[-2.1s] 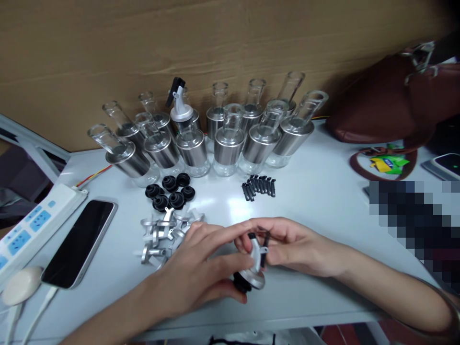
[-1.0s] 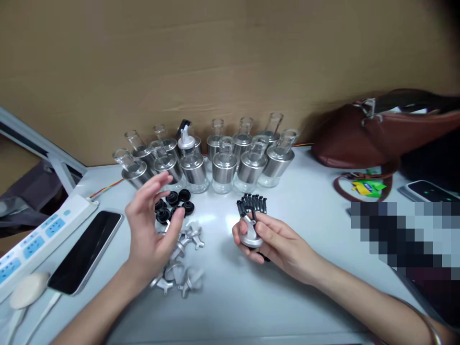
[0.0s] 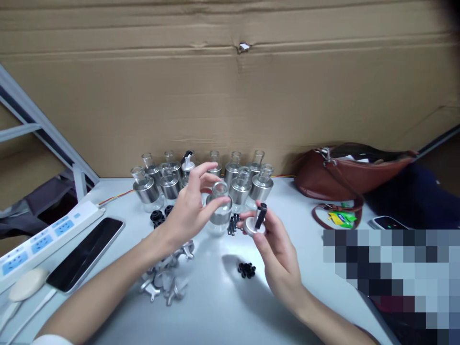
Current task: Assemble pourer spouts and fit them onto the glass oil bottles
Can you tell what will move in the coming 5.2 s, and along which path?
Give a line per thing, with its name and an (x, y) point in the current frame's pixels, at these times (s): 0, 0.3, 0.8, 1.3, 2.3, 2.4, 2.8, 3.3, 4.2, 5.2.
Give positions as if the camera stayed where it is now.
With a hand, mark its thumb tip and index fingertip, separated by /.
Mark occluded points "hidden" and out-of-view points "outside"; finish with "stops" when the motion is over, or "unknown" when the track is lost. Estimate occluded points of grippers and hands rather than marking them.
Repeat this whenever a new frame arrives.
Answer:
assembled silver pourer with black lever: (257, 221) (261, 231) (242, 222) (228, 235) (228, 247) (227, 248) (228, 209) (216, 164) (221, 161) (221, 161)
glass oil bottle with steel sleeve: (220, 210) (219, 256) (219, 255) (220, 256) (224, 268) (223, 269) (224, 237) (214, 188) stops
silver pourer spout body: hidden hidden hidden hidden hidden hidden hidden (181, 250) (184, 247) (225, 256)
left hand: (225, 198)/(216, 168) (225, 236)/(210, 225) (228, 261)/(223, 221) (223, 255)/(223, 228) (225, 267)/(229, 266) (223, 265)/(228, 265) (221, 252)/(211, 200) outside outside (226, 270)/(215, 253)
right hand: (256, 231)/(254, 206) (276, 240)/(273, 235) (239, 247)/(236, 231) (227, 258)/(215, 236) (226, 262)/(222, 228) (219, 265)/(217, 224) (222, 224)/(208, 217) (212, 171)/(207, 173) (186, 244)/(183, 246) (226, 255)/(221, 254)

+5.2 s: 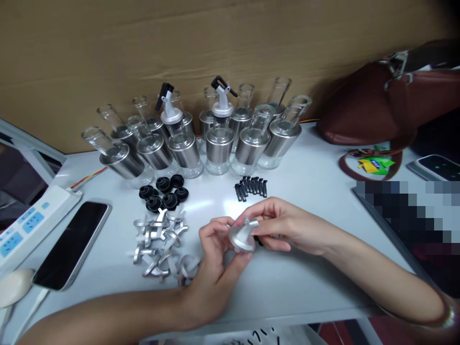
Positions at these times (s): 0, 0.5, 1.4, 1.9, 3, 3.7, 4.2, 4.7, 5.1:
silver pourer spout body: (242, 237) (244, 240) (238, 234) (237, 232) (241, 236) (248, 242) (253, 225) (247, 218) (244, 210)
black ribbed rubber stopper: hidden hidden hidden hidden hidden (171, 201) (170, 200) (170, 199) (220, 207)
left hand: (243, 249)/(227, 233) (247, 241)/(235, 237) (239, 231)/(229, 237) (233, 229)/(231, 234) (240, 233)/(231, 238) (252, 242)/(240, 241) unknown
right hand: (245, 236)/(236, 233) (246, 215)/(246, 220) (254, 215)/(249, 220) (247, 215)/(243, 215) (250, 218)/(232, 222) (253, 237)/(251, 234) (249, 212)/(250, 216) (250, 209)/(251, 212) (248, 217)/(250, 206)

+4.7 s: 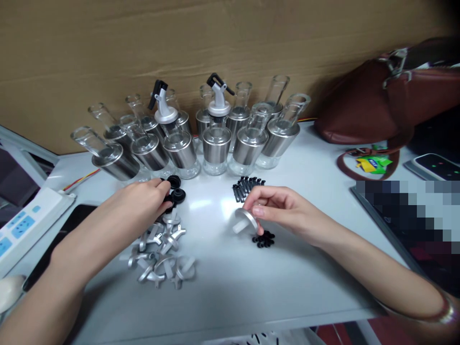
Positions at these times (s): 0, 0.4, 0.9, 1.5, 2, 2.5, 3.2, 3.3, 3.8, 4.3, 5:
silver pourer spout body: (244, 221) (242, 213) (243, 214) (247, 230) (245, 230) (247, 239) (247, 238) (244, 246) (243, 260) (247, 262) (254, 284)
small black nozzle cap: hidden hidden hidden hidden hidden hidden hidden hidden (257, 290) (259, 296) (275, 333)
black ribbed rubber stopper: (166, 201) (216, 211) (230, 214) (237, 231) (234, 230) (238, 240) (237, 234) (239, 232) (242, 245) (245, 249) (253, 268)
left hand: (171, 202)/(161, 204) (214, 221)/(209, 212) (226, 225)/(223, 215) (234, 246)/(233, 243) (237, 243)/(233, 242) (240, 256)/(234, 251) (259, 272)/(235, 231) (261, 270)/(230, 230) (269, 278)/(219, 243) (270, 286)/(218, 253) (273, 303)/(215, 276)
right hand: (248, 212)/(249, 215) (245, 221)/(248, 209) (245, 224)/(249, 216) (248, 235)/(250, 228) (245, 235)/(248, 235) (248, 243)/(249, 247) (235, 252)/(226, 244) (241, 245)/(237, 250) (257, 275)/(245, 248) (261, 285)/(239, 240) (273, 298)/(243, 263)

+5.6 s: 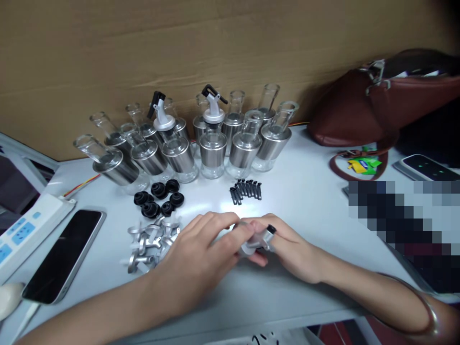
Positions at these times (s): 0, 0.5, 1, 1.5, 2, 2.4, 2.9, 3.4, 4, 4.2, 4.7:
silver pourer spout body: (254, 241) (262, 299) (242, 251) (231, 237) (235, 238) (238, 243) (235, 239) (235, 239) (234, 238) (234, 238) (236, 243)
small black nozzle cap: (271, 230) (258, 259) (242, 229) (231, 218) (235, 219) (237, 222) (235, 218) (234, 218) (232, 218) (232, 219) (233, 223)
black ribbed rubber stopper: hidden hidden (237, 259) (227, 245) (230, 248) (234, 253) (231, 249) (231, 249) (230, 249) (230, 249) hidden
black plastic pourer lever: (259, 191) (259, 191) (260, 190) (258, 191) (246, 224) (246, 226) (243, 224) (243, 223) (241, 223) (241, 225) (242, 229)
left hand: (242, 245)/(253, 229) (271, 335)/(257, 290) (251, 267)/(251, 261) (240, 248)/(223, 229) (241, 251)/(221, 214) (250, 261)/(232, 215) (245, 253)/(231, 209) (244, 253)/(231, 212) (242, 252)/(232, 212) (243, 252)/(233, 214) (247, 260)/(235, 217)
right hand: (248, 225)/(262, 259) (242, 240)/(258, 258) (264, 183)/(261, 184) (259, 187)/(260, 191) (236, 219)/(239, 220) (232, 222)/(237, 225) (238, 222)/(229, 219) (239, 219)/(234, 221) (244, 225)/(228, 218) (245, 230)/(231, 217) (244, 234)/(238, 225)

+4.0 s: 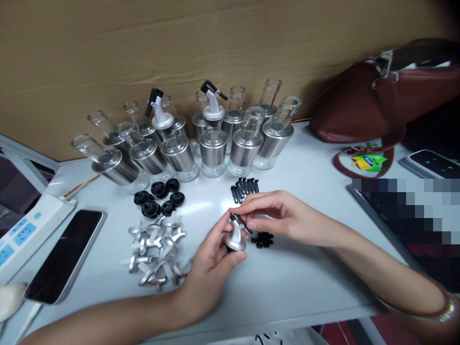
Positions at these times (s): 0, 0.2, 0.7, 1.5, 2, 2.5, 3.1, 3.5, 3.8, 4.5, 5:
silver pourer spout body: (235, 238) (235, 238) (237, 243) (239, 243) (239, 243) (240, 244) (243, 248) (241, 249) (240, 249) (243, 243) (241, 257)
small black nozzle cap: (233, 218) (233, 219) (234, 222) (234, 221) (235, 222) (235, 223) (241, 223) (237, 225) (236, 223) (239, 219) hidden
black plastic pourer lever: (242, 223) (242, 225) (243, 228) (243, 228) (246, 228) (246, 228) (250, 230) (244, 228) (241, 226) (234, 191) (234, 191)
left hand: (243, 252)/(232, 212) (245, 253)/(234, 214) (248, 260)/(236, 216) (248, 260)/(232, 212) (249, 261)/(233, 214) (249, 262)/(235, 216) (251, 262)/(241, 220) (245, 262)/(235, 222) (245, 262)/(233, 223) (239, 254)/(235, 223) (223, 234)/(230, 242)
right hand: (245, 225)/(229, 217) (247, 230)/(232, 217) (245, 234)/(239, 225) (250, 254)/(231, 222) (251, 251)/(236, 221) (252, 252)/(232, 224) (258, 241)/(240, 219) (245, 231)/(233, 249) (244, 231)/(239, 252) (239, 242)/(225, 257) (235, 241)/(240, 262)

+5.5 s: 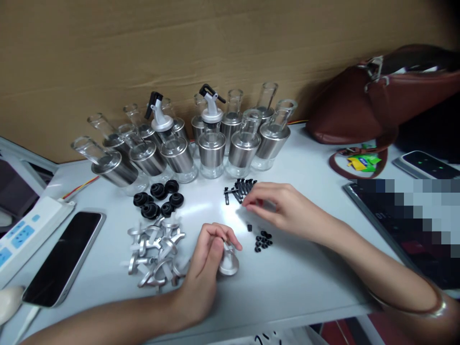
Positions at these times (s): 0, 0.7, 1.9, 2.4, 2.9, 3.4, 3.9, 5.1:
silver pourer spout body: (229, 260) (227, 258) (225, 241) (223, 240) (224, 240) (224, 240) (232, 251) (230, 251)
black plastic pourer lever: (232, 191) (232, 191) (242, 193) (265, 256) (261, 254) (251, 251) (244, 243) (243, 245)
left hand: (218, 232)/(226, 245) (222, 233)/(228, 247) (228, 233)/(222, 231) (225, 231)/(221, 228) (225, 232)/(222, 230) (228, 233)/(221, 229) (237, 242)/(223, 229) (236, 240)/(231, 228)
right hand: (246, 207)/(244, 212) (247, 224)/(247, 231) (247, 196)/(243, 199) (243, 230)/(243, 234) (259, 265)/(258, 255) (248, 255)/(253, 254) (231, 246)/(247, 241) (230, 241)/(247, 246)

